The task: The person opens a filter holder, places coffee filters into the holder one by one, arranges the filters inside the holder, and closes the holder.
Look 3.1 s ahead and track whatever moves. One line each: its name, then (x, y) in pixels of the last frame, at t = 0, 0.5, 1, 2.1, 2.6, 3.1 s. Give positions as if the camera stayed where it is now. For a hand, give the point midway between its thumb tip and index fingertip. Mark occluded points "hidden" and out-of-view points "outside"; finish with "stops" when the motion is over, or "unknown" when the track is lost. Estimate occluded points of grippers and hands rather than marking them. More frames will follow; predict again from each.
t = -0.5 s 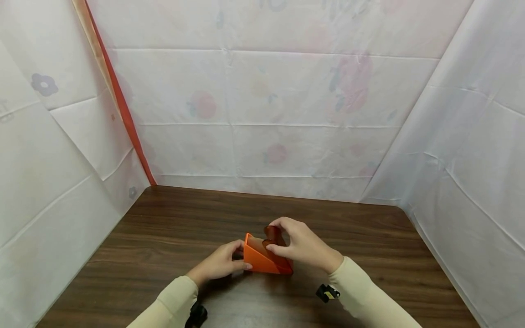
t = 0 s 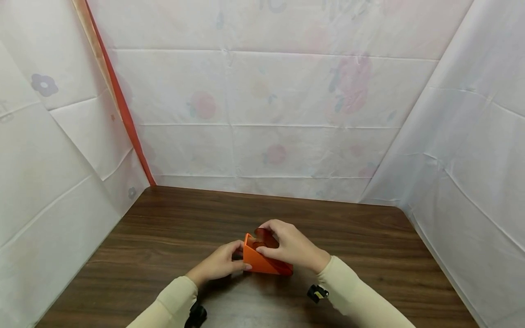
right hand: (251, 243) (246, 243) (242, 244) (246, 246) (257, 247) (275, 246)

